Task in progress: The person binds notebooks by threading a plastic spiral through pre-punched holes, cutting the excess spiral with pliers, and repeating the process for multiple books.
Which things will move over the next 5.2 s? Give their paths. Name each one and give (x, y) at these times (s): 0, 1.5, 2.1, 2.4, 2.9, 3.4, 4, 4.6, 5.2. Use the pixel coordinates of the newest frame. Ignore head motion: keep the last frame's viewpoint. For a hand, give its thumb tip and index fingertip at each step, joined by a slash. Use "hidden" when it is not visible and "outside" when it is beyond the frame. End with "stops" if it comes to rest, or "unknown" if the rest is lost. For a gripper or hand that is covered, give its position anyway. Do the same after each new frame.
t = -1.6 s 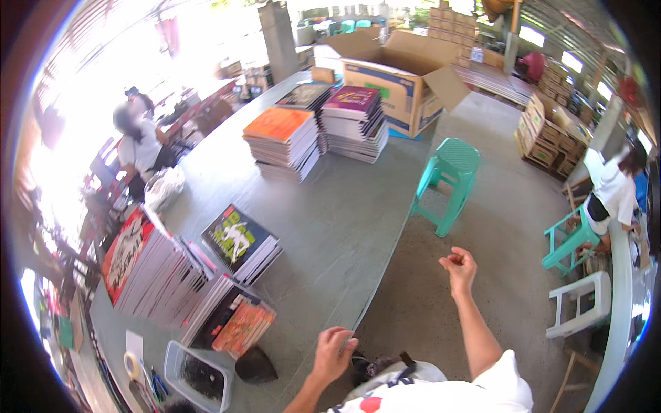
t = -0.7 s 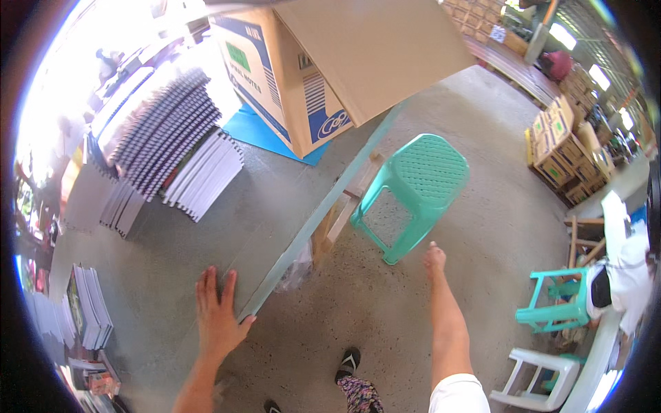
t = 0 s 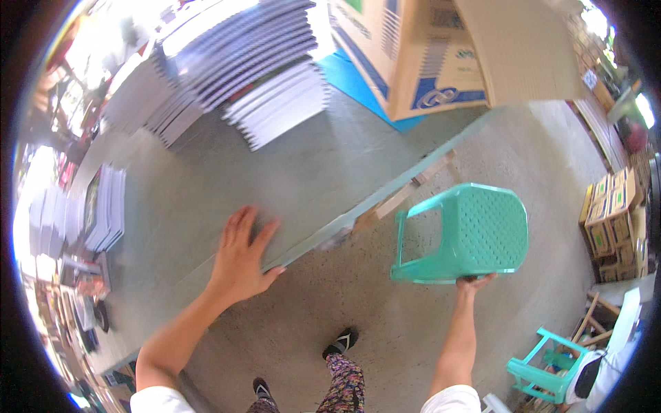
green plastic stool: (468, 234) (220, 362) (199, 367) (202, 374) (189, 371) (146, 384) hidden hidden hidden
left hand: (274, 270)/(275, 218) (183, 355)/(199, 355) (215, 341)/(208, 330) (211, 320)/(206, 314) (212, 324)/(210, 320) (118, 366)/(116, 364) (112, 329)/(100, 320) (92, 307)/(85, 302) (100, 334)/(98, 335)
right hand: (500, 274)/(485, 256) (244, 398)/(248, 404) (136, 329)/(135, 314) (148, 343)/(137, 317) (140, 333)/(132, 313) (133, 330)/(127, 312) (142, 317)/(143, 307) (82, 232)/(91, 210) (90, 233)/(96, 230)

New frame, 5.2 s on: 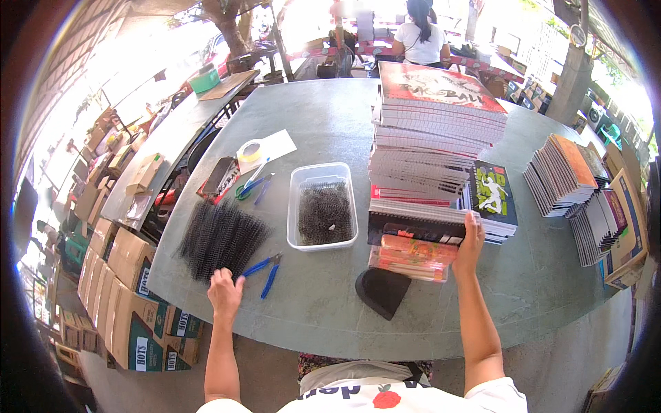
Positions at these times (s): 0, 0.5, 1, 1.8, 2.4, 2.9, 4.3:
dark badminton-cover notebook: (417, 231) (413, 226) (418, 234) (417, 230) (414, 233) (409, 249) (409, 240)
black plastic spiral coil: hidden (212, 261) (221, 257) (350, 245) (317, 267) (314, 266) (329, 237)
left hand: (235, 280)/(228, 279) (205, 264)/(206, 266) (213, 246)/(210, 227) (380, 235)/(373, 226) (340, 230)/(343, 227) (332, 240)/(340, 242) (350, 231)/(350, 232)
right hand: (468, 217)/(461, 216) (459, 213)/(466, 203) (383, 242)/(373, 224) (461, 215)/(456, 217) (375, 232)/(378, 210) (382, 262)/(372, 246) (360, 233)/(364, 226)

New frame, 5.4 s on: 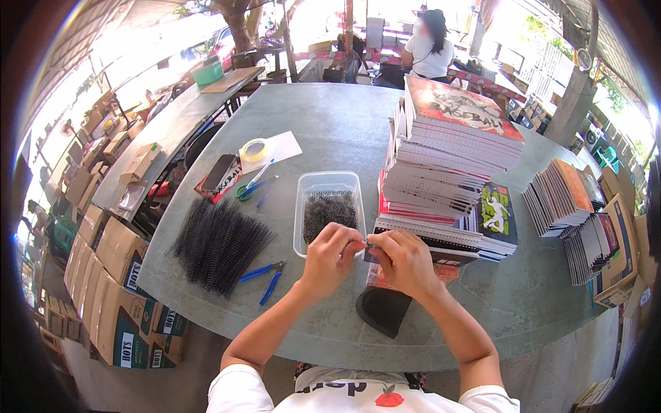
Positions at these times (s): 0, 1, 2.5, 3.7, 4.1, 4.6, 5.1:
black rubber pad: (383, 310) (383, 310) (372, 248) (413, 240) (428, 275) (412, 320) (412, 320)
black plastic spiral coil: (336, 244) (339, 241) (370, 244) (428, 249) (417, 242) (422, 246) (414, 251)
left hand: (359, 239)/(356, 227) (363, 244)/(359, 232) (376, 267)/(388, 256) (416, 241)/(427, 233) (432, 267)/(448, 255) (430, 262)/(442, 246) (454, 263)/(459, 253)
right hand: (375, 254)/(371, 241) (374, 244)/(376, 236) (410, 264)/(407, 249) (443, 259)/(440, 253) (466, 248)/(441, 249) (447, 265)/(454, 243) (448, 269)/(451, 260)

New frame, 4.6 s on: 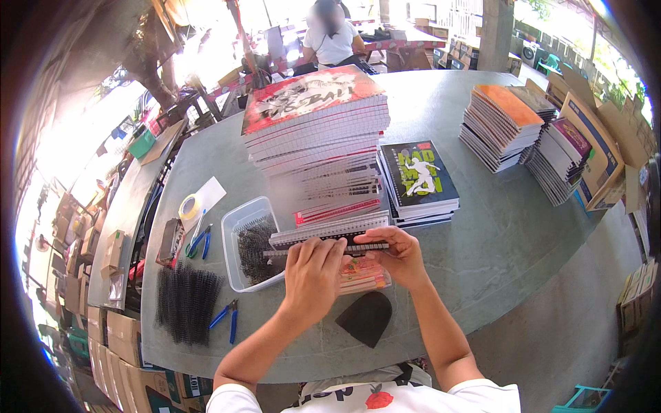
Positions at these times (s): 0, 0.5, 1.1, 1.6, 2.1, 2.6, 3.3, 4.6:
blue-handled cutting pliers: (227, 317) (227, 317) (227, 317) (227, 317) (227, 317) (263, 315) (262, 275) (256, 277)
dark badminton-cover notebook: (330, 251) (326, 260) (324, 260) (327, 257) (323, 258) (318, 257) stops
black plastic spiral coil: (326, 249) (326, 254) (324, 253) (328, 250) (329, 241) (337, 227) stops
left hand: (343, 261)/(345, 242) (367, 254)/(366, 242) (372, 253)/(365, 242) (383, 264)/(387, 247) (251, 320)/(242, 306) (267, 327)/(262, 315) (268, 280)/(261, 273) (271, 279)/(268, 278)
right hand: (365, 256)/(363, 232) (377, 256)/(376, 246) (377, 252)/(380, 242) (385, 255)/(387, 246) (375, 245)/(380, 232) (280, 253)/(271, 240) (272, 252)/(265, 247) (271, 252)/(263, 242)

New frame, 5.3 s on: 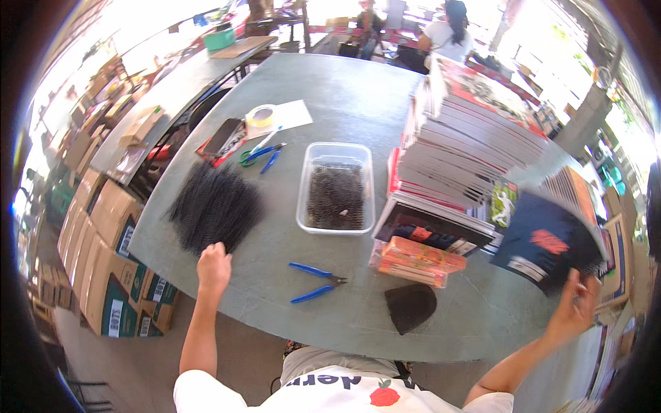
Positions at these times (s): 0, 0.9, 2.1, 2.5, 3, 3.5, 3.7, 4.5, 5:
black rubber pad: (410, 307) (410, 307) (410, 307) (410, 307) (410, 307) (410, 307) (410, 307) (376, 242) (388, 242)
dark badminton-cover notebook: (547, 244) (502, 310) stops
dark badminton-cover notebook: (434, 231) (434, 231) (440, 238) (439, 241) (435, 238) (433, 236) (435, 236) (415, 234) (423, 234)
black plastic spiral coil: (560, 209) hidden (487, 307) stops
black plastic spiral coil: hidden (202, 233) (373, 259) (358, 230) (343, 210) (341, 209) (353, 209) (368, 214) (389, 212)
left hand: (231, 256)/(223, 253) (192, 235)/(192, 232) (368, 258)/(376, 214) (375, 233)/(375, 223) (360, 226)/(362, 213) (353, 209)/(358, 206) (380, 231)/(377, 216) (353, 234)/(364, 218) (374, 238)/(391, 224)
right hand: (557, 275)/(567, 266) (491, 255)/(490, 253) (383, 233)/(395, 220) (390, 230)/(389, 220) (387, 225)/(388, 215) (379, 215)/(387, 207) (382, 218)/(387, 214) (409, 233)/(404, 222) (416, 240)/(415, 226)

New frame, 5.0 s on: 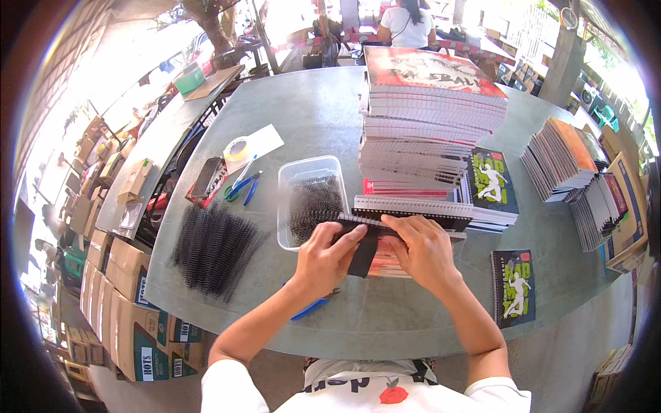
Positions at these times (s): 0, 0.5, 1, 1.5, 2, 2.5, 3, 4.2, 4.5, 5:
black rubber pad: (359, 250) (377, 259) (394, 254) (406, 257) (417, 260) (418, 306) (412, 307) stops
blue-handled cutting pliers: (312, 303) (312, 303) (312, 303) (312, 303) (312, 303) (312, 303) (312, 303) (322, 299) (319, 245) (310, 239)
dark badminton-cover notebook: (401, 231) (404, 231) (408, 225) (405, 228) (399, 230) (389, 244) (396, 241) (407, 235) (407, 225) (403, 226)
black plastic spiral coil: (356, 219) (378, 216) (395, 214) (414, 222) (409, 222) (387, 241) (392, 235) (406, 225) (404, 209) (400, 207)
left hand: (349, 247)/(360, 231) (369, 247)/(378, 231) (388, 241)/(397, 226) (402, 240)/(406, 227) (423, 244)/(433, 231) (425, 283)/(433, 265) (431, 243)/(436, 231) (315, 312)/(326, 288) (329, 259)/(331, 237) (328, 244)/(325, 243)
right hand: (390, 240)/(385, 227) (439, 237)/(439, 231) (439, 231)/(434, 224) (435, 237)/(430, 229) (456, 229)/(432, 228) (439, 242)/(433, 238) (440, 247)/(442, 236) (370, 233)/(369, 219) (349, 220)/(340, 208) (339, 218)/(333, 209)

